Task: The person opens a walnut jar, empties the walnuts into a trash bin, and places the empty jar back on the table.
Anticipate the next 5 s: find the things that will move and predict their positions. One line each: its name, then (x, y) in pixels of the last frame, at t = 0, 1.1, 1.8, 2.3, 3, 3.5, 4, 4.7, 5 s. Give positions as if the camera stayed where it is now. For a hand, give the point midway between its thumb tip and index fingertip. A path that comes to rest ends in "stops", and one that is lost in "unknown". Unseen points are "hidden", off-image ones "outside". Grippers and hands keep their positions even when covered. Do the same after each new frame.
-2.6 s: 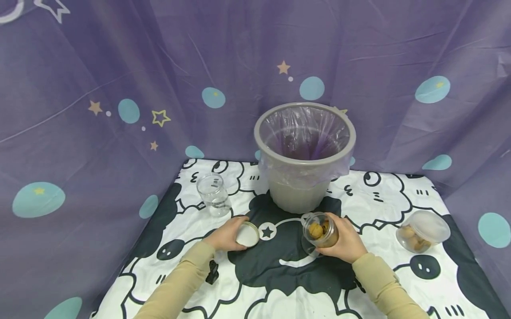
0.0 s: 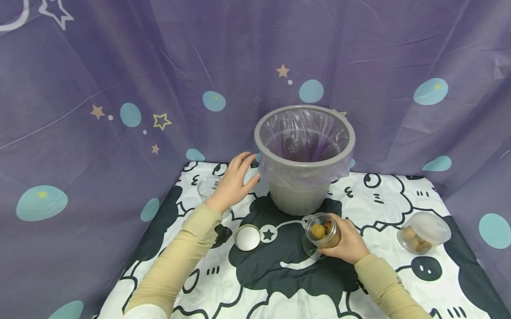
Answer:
small clear walnut jar: (323, 230) (328, 228) (367, 190) (382, 152) (361, 133) (349, 131) (345, 131) stops
left hand: (252, 165) (278, 157) stops
right hand: (317, 233) (322, 230) (360, 193) (375, 156) (356, 137) (345, 133) (342, 133) (338, 133) (336, 133)

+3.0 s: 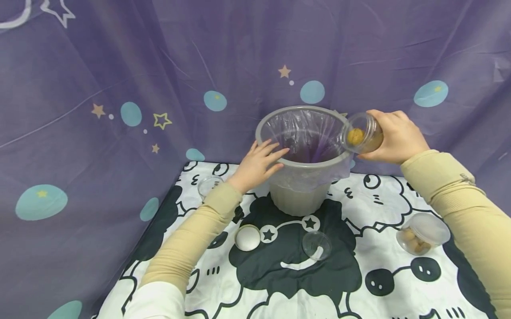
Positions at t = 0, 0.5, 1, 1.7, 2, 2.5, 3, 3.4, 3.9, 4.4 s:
small clear walnut jar: (363, 134) (350, 132) (347, 132) (346, 132) (344, 132) (344, 130) (342, 129) (341, 130) (343, 131) (347, 134)
right hand: (357, 137) (347, 134) (343, 134) (339, 134) (338, 134) (338, 131) (336, 127) (337, 129) (337, 130) (343, 132)

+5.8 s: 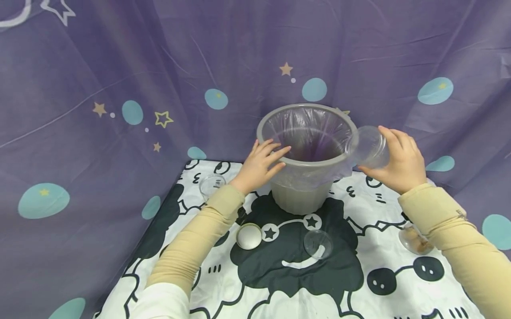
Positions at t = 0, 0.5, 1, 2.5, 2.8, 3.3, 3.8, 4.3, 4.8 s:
small clear walnut jar: (369, 148) (376, 162) (376, 178) (359, 207) (359, 207) (359, 208) (362, 210) (366, 213) (367, 213)
right hand: (365, 148) (374, 164) (372, 179) (355, 206) (356, 207) (355, 208) (359, 211) (364, 214) (364, 214)

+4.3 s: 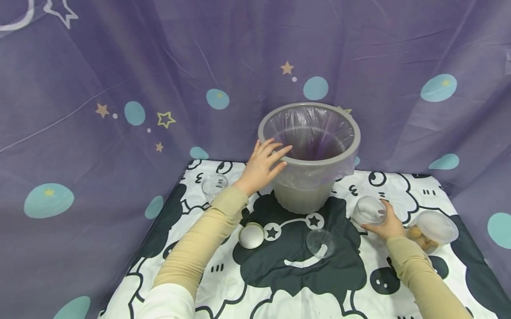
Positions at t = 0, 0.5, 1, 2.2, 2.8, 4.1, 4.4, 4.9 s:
right hand: (367, 214) (367, 213) (371, 209) (379, 216) (407, 221) (444, 235) (436, 237) (434, 237)

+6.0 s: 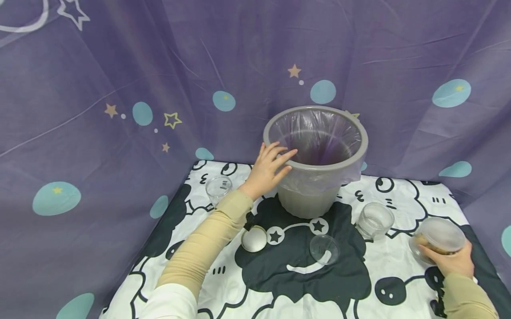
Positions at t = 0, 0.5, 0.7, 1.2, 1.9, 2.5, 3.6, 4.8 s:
clear food container with frosted lid: (438, 239) (437, 240) (438, 240) (442, 238) (441, 228) (415, 217) (368, 223) (324, 233)
right hand: (436, 242) (435, 242) (437, 243) (436, 239) (434, 228) (410, 219) (363, 224) (320, 233)

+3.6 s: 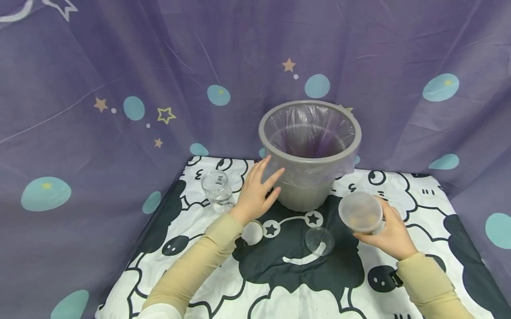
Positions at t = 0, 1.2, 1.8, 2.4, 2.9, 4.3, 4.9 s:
clear food container with frosted lid: (362, 214) (320, 224) (313, 225) stops
left hand: (276, 178) (308, 216) (316, 230) (316, 231) (313, 228) (311, 218) (308, 230)
right hand: (356, 216) (315, 225) (308, 227) (307, 224) (303, 225) (302, 222) (305, 226)

